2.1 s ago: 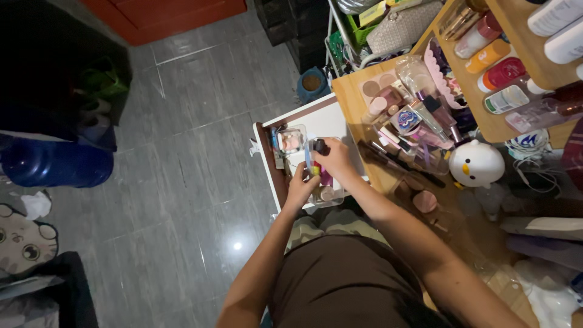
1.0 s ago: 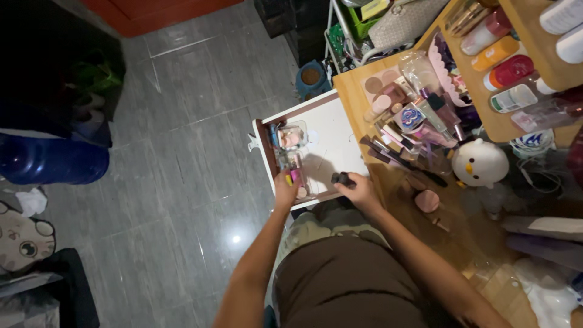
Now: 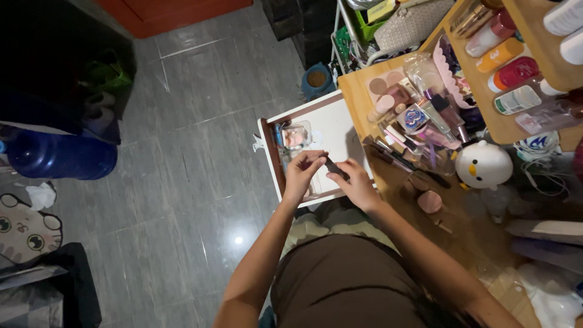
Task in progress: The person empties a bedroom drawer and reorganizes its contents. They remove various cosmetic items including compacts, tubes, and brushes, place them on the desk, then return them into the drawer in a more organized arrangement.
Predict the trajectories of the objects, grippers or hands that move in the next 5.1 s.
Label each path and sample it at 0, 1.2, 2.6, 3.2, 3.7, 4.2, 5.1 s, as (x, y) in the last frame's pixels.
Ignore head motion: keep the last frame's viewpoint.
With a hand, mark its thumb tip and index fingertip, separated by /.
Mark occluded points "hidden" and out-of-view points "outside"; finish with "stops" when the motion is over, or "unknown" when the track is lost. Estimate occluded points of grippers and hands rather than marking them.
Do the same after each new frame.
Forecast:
dark cosmetic tube with black cap: (334, 169) (339, 149) (341, 143) (345, 155) (337, 178) (346, 202) (344, 147)
left hand: (323, 161)/(322, 154) (328, 139)/(327, 130) (328, 123)/(324, 142) (335, 131)/(325, 147) (342, 117)/(363, 145) (360, 147)/(364, 172) (335, 147)/(336, 152)
right hand: (329, 176)/(333, 168) (334, 153)/(337, 148) (339, 150)/(350, 142) (349, 149)/(348, 171) (344, 189)/(338, 173) (346, 218)/(353, 204) (359, 136)/(352, 156)

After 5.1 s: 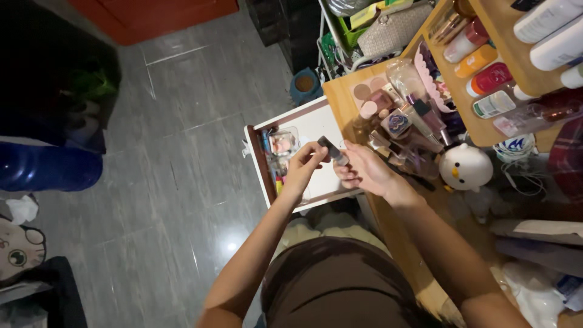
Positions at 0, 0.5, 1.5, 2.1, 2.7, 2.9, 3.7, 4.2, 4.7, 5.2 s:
clear plastic organizer tray: (282, 175) (282, 175) (282, 175) (283, 159) (301, 148) (300, 150) (321, 149) (335, 146) (410, 118) (474, 114)
dark cosmetic tube with black cap: (332, 151) (329, 150) (406, 137) hidden hidden hidden hidden hidden hidden hidden
bright pink tube: (289, 181) (289, 181) (289, 181) (289, 181) (320, 177) (320, 169) (360, 136) (376, 136) (442, 143) (450, 122)
yellow lip balm tube with red cap: (279, 186) (279, 186) (279, 186) (279, 186) (305, 174) (306, 174) (312, 174) (316, 174) (337, 161) (364, 160)
left hand: (324, 151)/(325, 156) (331, 154)/(334, 148) (280, 178)/(261, 171) (284, 181)/(275, 177) (304, 182)/(298, 167) (308, 178)/(301, 165) (306, 177)/(298, 167) (306, 177)/(297, 168) (309, 172)/(302, 162) (320, 170)/(313, 163)
right hand: (347, 140)/(341, 160) (334, 164)/(334, 157) (390, 152)/(399, 139) (391, 148)/(393, 144) (322, 190)/(320, 164) (321, 182)/(326, 157) (351, 154)/(377, 125) (385, 152)/(390, 121) (474, 149)/(434, 138) (452, 125)/(465, 120)

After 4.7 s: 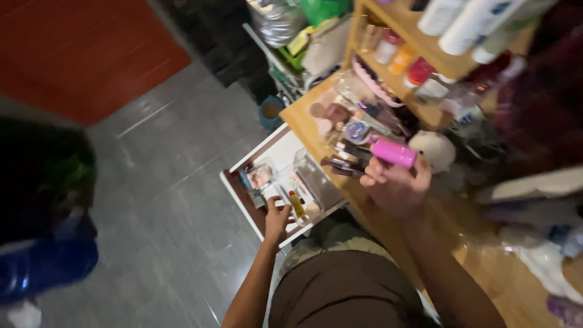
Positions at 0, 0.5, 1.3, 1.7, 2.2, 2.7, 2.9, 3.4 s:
clear plastic organizer tray: (299, 195) (307, 190) (298, 188) (278, 200) (279, 212) (283, 210) (285, 209) (294, 201)
bright pink tube: (394, 153) (399, 128) (392, 134) stops
yellow lip balm tube with red cap: (296, 204) (308, 200) (298, 196) (286, 214) (277, 186) (281, 180) (288, 175) (396, 112)
left hand: (290, 206)/(282, 198) (301, 201)/(293, 194) (293, 205)/(282, 195) (283, 216)/(270, 210) (276, 223)/(265, 219) (279, 222)/(269, 218) (281, 222)/(270, 217) (288, 214)/(279, 207)
right hand: (419, 155)/(382, 154) (398, 133)/(410, 124) (316, 171)/(316, 168) (285, 214)/(281, 204) (288, 188)/(289, 171) (295, 178)/(296, 167) (305, 173)/(303, 166) (404, 116)/(413, 113)

